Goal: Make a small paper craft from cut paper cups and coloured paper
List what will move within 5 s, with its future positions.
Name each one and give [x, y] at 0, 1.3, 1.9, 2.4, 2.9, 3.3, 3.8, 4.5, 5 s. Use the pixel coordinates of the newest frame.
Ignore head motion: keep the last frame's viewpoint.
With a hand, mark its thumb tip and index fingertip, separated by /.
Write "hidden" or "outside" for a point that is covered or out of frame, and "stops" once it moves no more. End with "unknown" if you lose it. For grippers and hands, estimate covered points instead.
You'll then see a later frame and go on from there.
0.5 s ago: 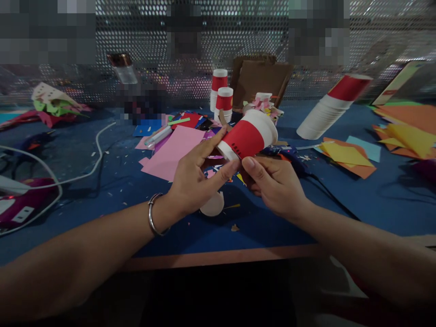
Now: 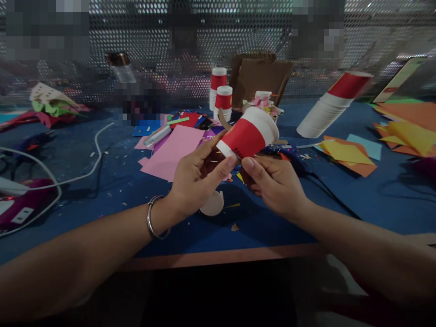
left hand: [237, 159]/[238, 134] [240, 164]/[233, 135] [240, 168]/[232, 135] [236, 153]/[234, 142] [241, 166]/[234, 136] [245, 165]/[230, 137] [239, 158]/[227, 138] [242, 166]/[234, 138] [240, 161]/[232, 134]

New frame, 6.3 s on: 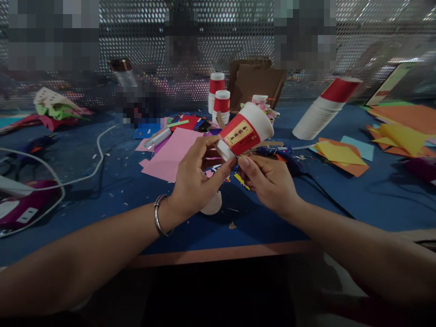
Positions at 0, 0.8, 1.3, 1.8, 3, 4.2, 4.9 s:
red and white paper cup: [245, 133] [242, 134] [241, 145] [236, 152] hidden [338, 89] [338, 89]
white paper cup base: hidden hidden [226, 153] [209, 149] [210, 147] [216, 152] [216, 154]
small metal snips: hidden hidden hidden [253, 148] hidden hidden [249, 156]
left hand: [239, 169]/[226, 143] [240, 168]/[227, 145] [238, 165]/[225, 146] [216, 153]/[204, 141] [216, 151]/[205, 142] [223, 165]/[215, 144] [227, 173]/[215, 139]
right hand: [239, 158]/[246, 181] [237, 155]/[249, 180] [241, 150]/[248, 174] [236, 157]/[258, 160] unknown

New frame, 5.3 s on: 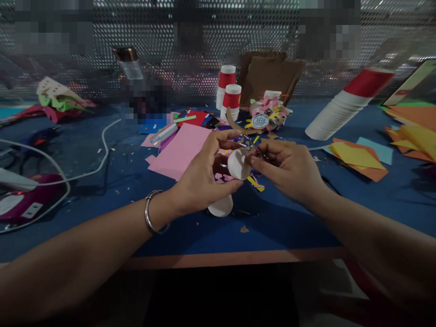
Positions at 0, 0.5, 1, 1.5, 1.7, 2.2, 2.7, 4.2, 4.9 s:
white paper cup base: [238, 164] [239, 161] [232, 153] [234, 158] [235, 159] [233, 155] [235, 158] [231, 189] [232, 196]
small metal snips: [261, 153] [263, 157] [254, 162] [252, 166] [253, 166] [254, 167] [256, 165] [258, 175] [255, 178]
left hand: [248, 189]/[241, 138] [249, 175]/[243, 149] [240, 172]/[238, 141] [238, 175]/[243, 147] [239, 177]/[246, 150] [239, 176]/[241, 144] [237, 176]/[245, 146] [246, 194]/[239, 196] [249, 203]/[241, 204]
right hand: [243, 161]/[252, 165] [248, 163]/[253, 165] [247, 167]/[248, 176] [245, 171]/[251, 184] [247, 173]/[257, 188] [249, 176]/[257, 189] [252, 171]/[261, 187] [239, 187]/[246, 186] [241, 194]/[247, 193]

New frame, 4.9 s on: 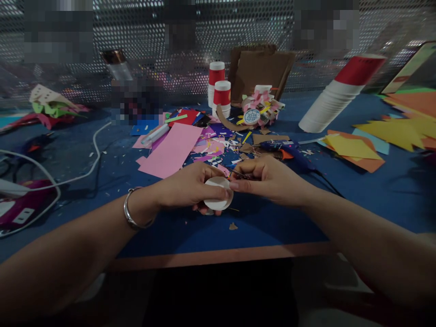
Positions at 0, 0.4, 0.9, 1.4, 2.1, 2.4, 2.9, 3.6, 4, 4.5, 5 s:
white paper cup base: [218, 193] [219, 197] [220, 192] [220, 194] [222, 178] [220, 173] [222, 175] [224, 180] [222, 181] [221, 173] [224, 172]
small metal snips: [240, 174] [239, 172] [238, 165] [238, 166] [248, 153] [243, 163] [240, 170] [243, 174] [239, 172] [244, 155] [246, 156]
left hand: [235, 200]/[228, 201] [236, 204]/[228, 202] [234, 193]/[226, 196] [236, 197]/[227, 199] [240, 175]/[229, 181] [236, 171]/[226, 175] [238, 181]/[226, 184] [238, 184]/[225, 190] [241, 186]/[225, 190] [240, 172]/[225, 168] [241, 168]/[229, 165]
right hand: [225, 191]/[234, 190] [225, 193]/[236, 192] [226, 184]/[233, 182] [225, 188]/[233, 185] [239, 163]/[242, 173] [234, 173]/[235, 174] [231, 182]/[240, 181] [232, 185]/[248, 188] [235, 174]/[248, 184] [237, 161]/[249, 172] [233, 172]/[241, 173]

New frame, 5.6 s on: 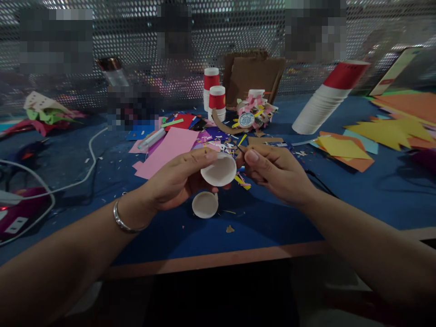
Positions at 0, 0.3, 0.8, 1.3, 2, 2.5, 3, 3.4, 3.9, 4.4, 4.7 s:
white paper cup base: [219, 169] [216, 168] [218, 172] [217, 172] [207, 152] [218, 157] [218, 156] [222, 152] [223, 146] stops
small metal snips: [242, 150] [237, 160] [237, 164] [237, 169] [236, 164] [235, 161] [235, 161] [236, 158] stops
left hand: [225, 158]/[226, 165] [229, 168]/[222, 168] [231, 175]/[223, 177] [231, 177]/[223, 179] [208, 157]/[217, 147] [208, 162]/[229, 151] [208, 161]/[232, 150] [223, 169]/[235, 144] [219, 168]/[236, 149] [218, 167]/[230, 151] [218, 166]/[228, 151]
right hand: [241, 155]/[246, 173] [231, 168]/[242, 175] [229, 177]/[240, 177] [228, 181]/[239, 180] [236, 164]/[237, 185] [238, 155]/[242, 186] [238, 158]/[250, 187] [239, 155]/[249, 184] [242, 156]/[258, 185] [239, 156]/[252, 182] [237, 157]/[249, 181]

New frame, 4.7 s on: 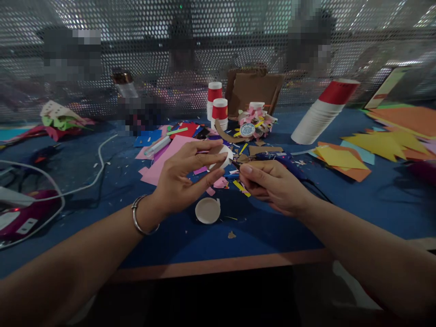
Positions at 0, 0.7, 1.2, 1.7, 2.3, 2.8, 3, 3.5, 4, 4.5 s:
white paper cup base: [225, 156] [226, 159] [227, 162] [222, 164] [215, 174] [214, 177] [213, 178] [223, 184] [225, 186] [227, 185]
small metal snips: [237, 164] [237, 168] [236, 173] [236, 171] [242, 171] [240, 174] [240, 175] [239, 178] [240, 179] [247, 166]
left hand: [221, 173]/[231, 160] [221, 178]/[231, 162] [222, 184]/[232, 165] [212, 167]/[231, 164] [227, 178]/[222, 176] [225, 183]/[219, 184] [224, 184]/[217, 188] [237, 191]/[226, 195] [239, 191]/[230, 195] [245, 194]/[233, 185]
right hand: [240, 165]/[250, 188] [239, 168]/[253, 192] [240, 175]/[255, 198] [240, 171]/[255, 195] [233, 180]/[253, 187] [230, 186]/[249, 190] [230, 186]/[249, 190] [234, 186]/[249, 192] [236, 187]/[254, 194] [243, 168]/[260, 184]

